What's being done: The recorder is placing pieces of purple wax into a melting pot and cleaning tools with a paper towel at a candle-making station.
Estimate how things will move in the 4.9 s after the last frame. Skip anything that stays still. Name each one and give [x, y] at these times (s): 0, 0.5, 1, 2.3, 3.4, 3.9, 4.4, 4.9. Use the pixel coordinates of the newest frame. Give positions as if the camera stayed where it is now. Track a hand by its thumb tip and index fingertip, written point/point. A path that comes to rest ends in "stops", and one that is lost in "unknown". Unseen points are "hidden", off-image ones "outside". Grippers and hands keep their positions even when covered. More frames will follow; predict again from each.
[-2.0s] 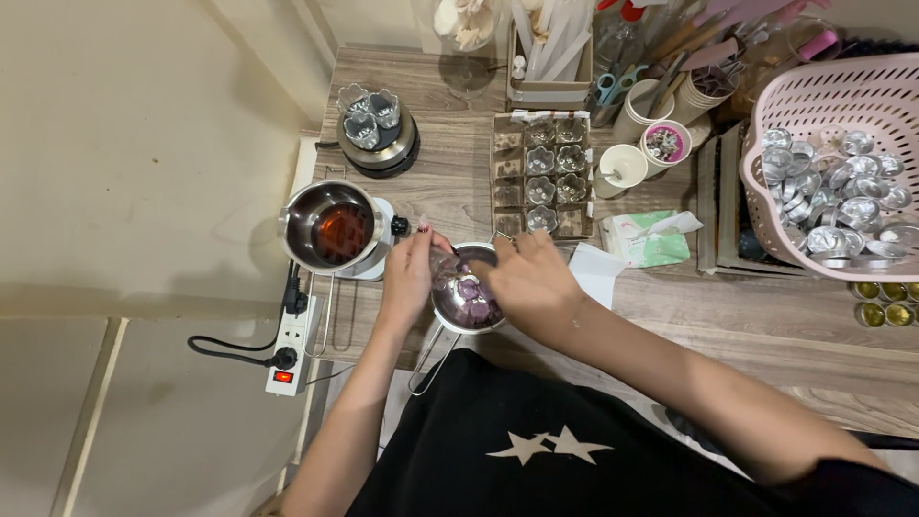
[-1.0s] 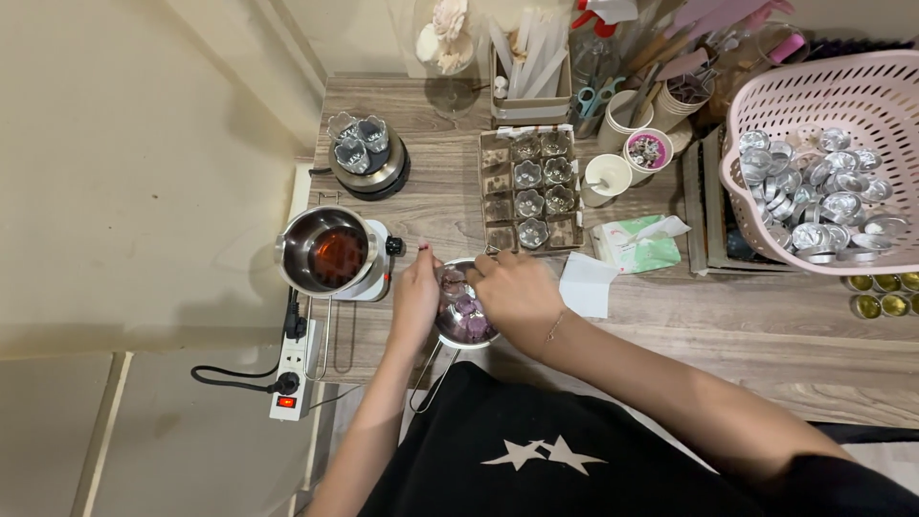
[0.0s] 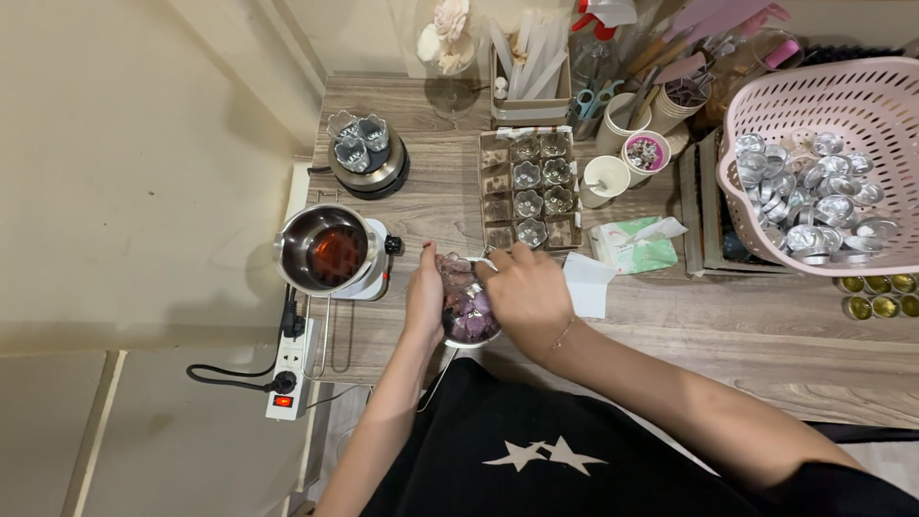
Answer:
small clear glass cup: [455, 273] [459, 278] [465, 276] [434, 321] hidden hidden hidden [510, 256]
white paper towel: [586, 284] [586, 284] [586, 284] [575, 287] [486, 311] [483, 304] [502, 286] [569, 221]
small wax-coated spoon: hidden [476, 291] [488, 291] [507, 309] stops
left hand: [427, 244]/[463, 263] [430, 247]/[465, 266] [437, 247]/[467, 268] [418, 283]/[451, 312] [503, 286]/[498, 261] [487, 254]/[509, 280] [509, 243]/[504, 264] [478, 210]/[510, 238]
right hand: [494, 286]/[489, 274] [495, 287]/[490, 278] [504, 295]/[500, 288] [590, 283]/[600, 246] [512, 293]/[495, 285] [510, 290]/[490, 283] [523, 268]/[509, 264] [586, 231]/[563, 228]

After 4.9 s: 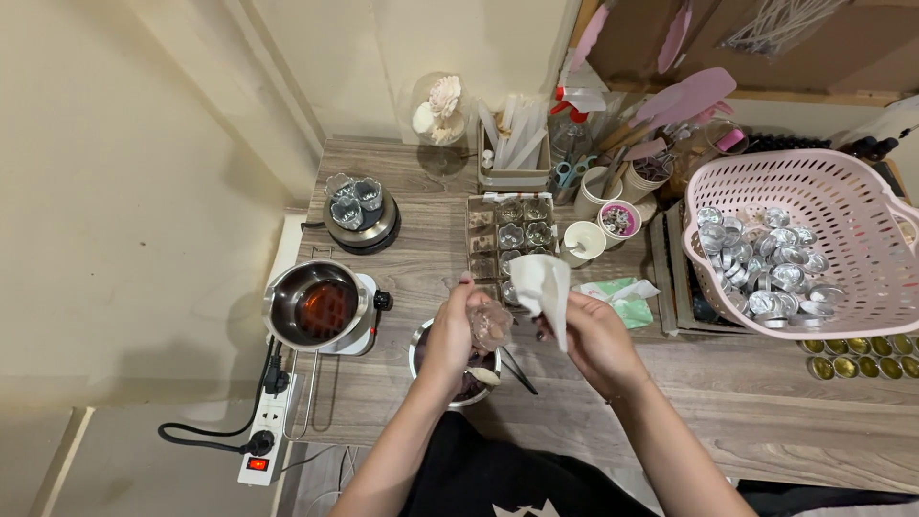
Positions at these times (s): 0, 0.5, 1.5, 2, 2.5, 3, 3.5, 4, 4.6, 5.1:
small clear glass cup: [488, 323] hidden hidden hidden [488, 332] [492, 339] [489, 334] [496, 340] [502, 340] [506, 346]
white paper towel: [541, 292] [489, 327] [498, 326] [501, 334] [573, 301] [510, 337] [520, 316] [508, 335] [514, 336] [514, 340]
left hand: [459, 280]/[488, 306] [482, 300]/[496, 318] [475, 282]/[490, 322] [480, 288]/[486, 346] [461, 289]/[490, 325] [466, 294]/[487, 339] [463, 286]/[488, 315] [490, 304]/[486, 315] [496, 312]/[490, 318] [500, 322]/[493, 325]
right hand: [558, 300]/[537, 297] [504, 321]/[502, 318] [503, 326]/[504, 316] [505, 335]/[504, 321] [574, 307]/[572, 311] [517, 339]/[505, 336] [544, 320]/[522, 308] [507, 345]/[503, 334] [513, 338]/[505, 329] [518, 347]/[519, 342]

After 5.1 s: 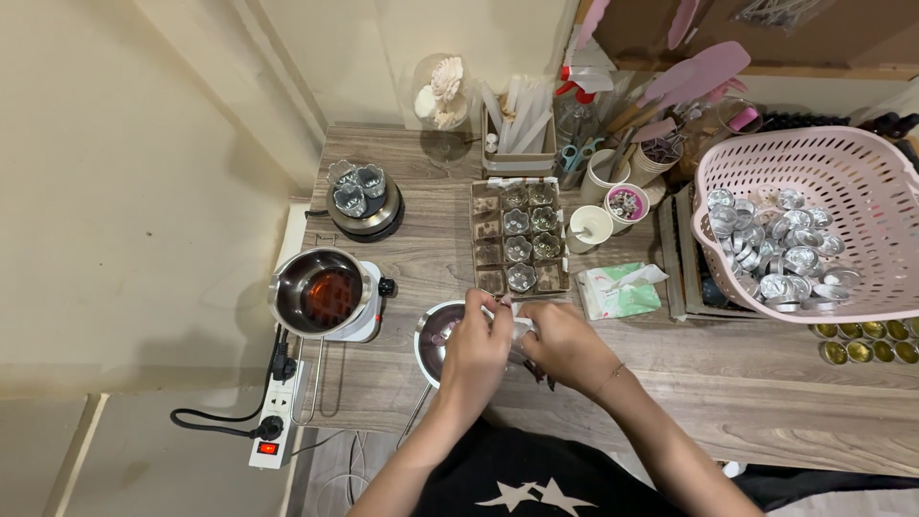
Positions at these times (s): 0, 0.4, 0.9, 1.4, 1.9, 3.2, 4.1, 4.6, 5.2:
small clear glass cup: [511, 333] [488, 323] [490, 327] [497, 331] [494, 329] [489, 310] [510, 329] [517, 340] [514, 332]
white paper towel: [520, 326] [551, 303] [504, 320] [510, 318] [507, 317] [525, 329] [511, 345] [519, 352] [519, 343]
left hand: [505, 309]/[498, 311] [466, 297]/[470, 297] [474, 302]/[472, 298] [485, 306]/[473, 299] [480, 301]/[469, 295] [463, 286]/[467, 281] [493, 297]/[496, 291] [513, 311]/[499, 324] [516, 308]/[501, 318]
right hand: [524, 333]/[524, 328] [561, 312]/[556, 306] [504, 330]/[500, 333] [511, 332]/[499, 322] [507, 331]/[494, 323] [539, 334]/[524, 336] [503, 330]/[507, 341] [519, 341]/[504, 327] [510, 330]/[503, 332]

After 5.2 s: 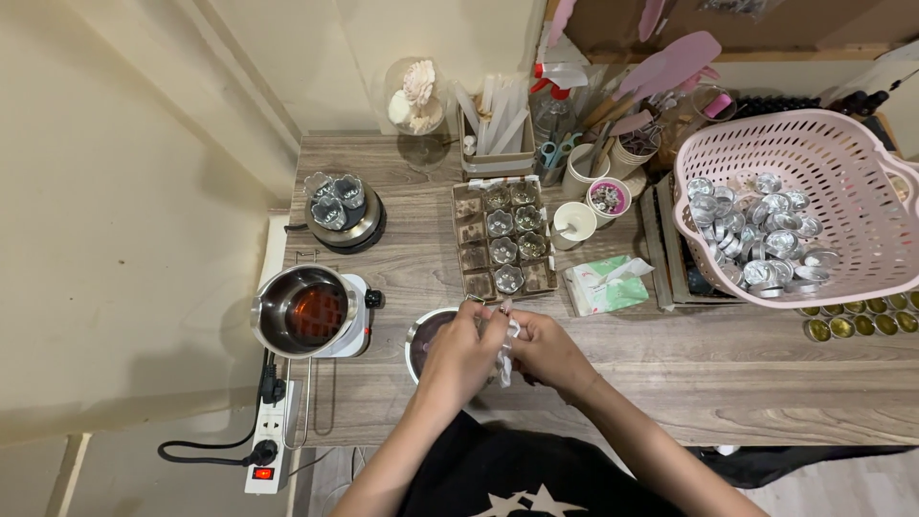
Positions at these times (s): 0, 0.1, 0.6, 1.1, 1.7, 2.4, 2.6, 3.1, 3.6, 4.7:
small clear glass cup: [501, 339] [499, 339] [503, 338] [480, 313] [473, 329] [470, 327] [466, 326] [462, 318] [474, 334] [487, 322]
white paper towel: [507, 349] [508, 344] [509, 345] [585, 292] [511, 338] [502, 328] [528, 307] [485, 324] [489, 343] [578, 312]
left hand: [501, 315]/[487, 325] [493, 310]/[487, 315] [496, 312]/[488, 308] [448, 287]/[493, 294] [446, 308]/[483, 295] [449, 304]/[460, 305] [442, 305]/[456, 305] [430, 296]/[447, 299] [452, 312]/[469, 306] [464, 298]/[490, 308]
right hand: [497, 336]/[491, 338] [497, 334]/[490, 332] [503, 338]/[483, 313] [595, 290]/[595, 281] [538, 314]/[514, 328] [506, 326]/[490, 317] [533, 309]/[529, 295] [515, 319]/[487, 321] [492, 351]/[474, 350] [571, 297]/[563, 305]

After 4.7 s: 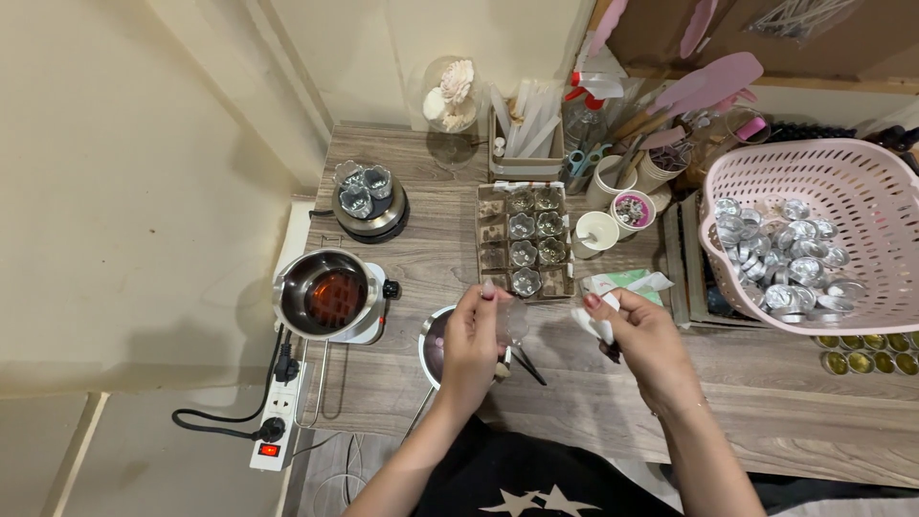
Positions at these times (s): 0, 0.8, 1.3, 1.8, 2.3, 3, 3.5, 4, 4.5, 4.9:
small clear glass cup: [508, 319] [522, 331] [527, 334] [521, 330] stops
white paper towel: [597, 317] [547, 315] [553, 319] [544, 316] [543, 318] [530, 329] stops
left hand: [487, 293]/[512, 305] [531, 311]/[525, 322] [534, 312]/[524, 328] [519, 304]/[518, 324] [519, 306]/[515, 323] [502, 297]/[506, 313] [521, 314]/[513, 321] [519, 315]/[511, 324] [520, 314]/[515, 324] [507, 300]/[514, 316]
right hand: [592, 301]/[582, 309] [532, 330]/[534, 341] [536, 329]/[533, 340] [532, 326]/[524, 329] [536, 326]/[530, 337] [531, 331]/[516, 347] [514, 336]/[523, 354] [512, 334]/[520, 356] [534, 332]/[527, 324] [538, 332]/[520, 338]

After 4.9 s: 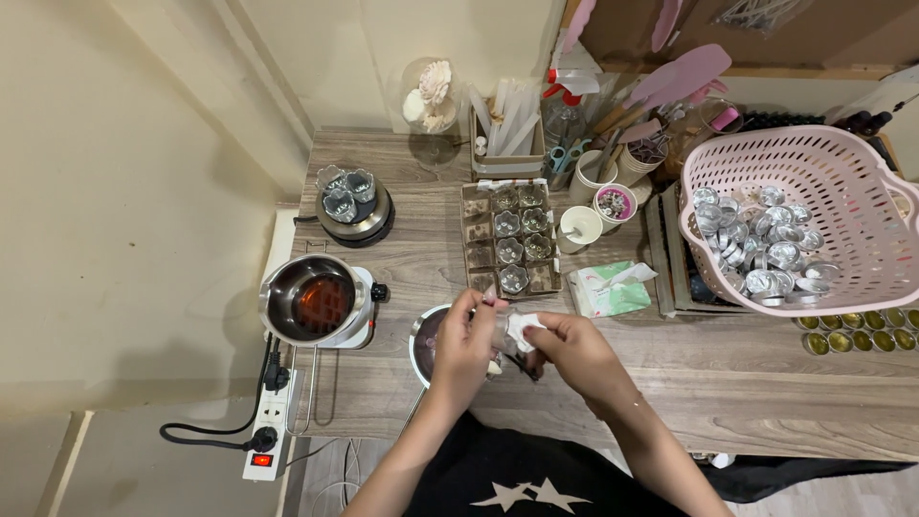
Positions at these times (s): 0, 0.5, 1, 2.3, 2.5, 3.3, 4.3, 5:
small clear glass cup: [504, 332] [503, 329] [517, 331] [406, 283] [426, 288] [445, 331] [444, 312] [472, 334]
white paper towel: [523, 330] [521, 329] [530, 329] [506, 339] [503, 348] [502, 337] [500, 338] [503, 321]
left hand: [494, 300]/[502, 315] [484, 297]/[501, 309] [516, 310]/[510, 318] [370, 276]/[411, 262] [407, 298]/[425, 260] [467, 377]/[452, 264] [473, 319]/[447, 294] [488, 352]/[481, 306]
right hand: [527, 330]/[510, 337] [536, 336]/[512, 335] [514, 331]/[505, 333] [513, 330]/[503, 346] [507, 343]/[499, 353] [508, 332]/[496, 327] [507, 333]/[496, 332] [504, 333]/[494, 311]

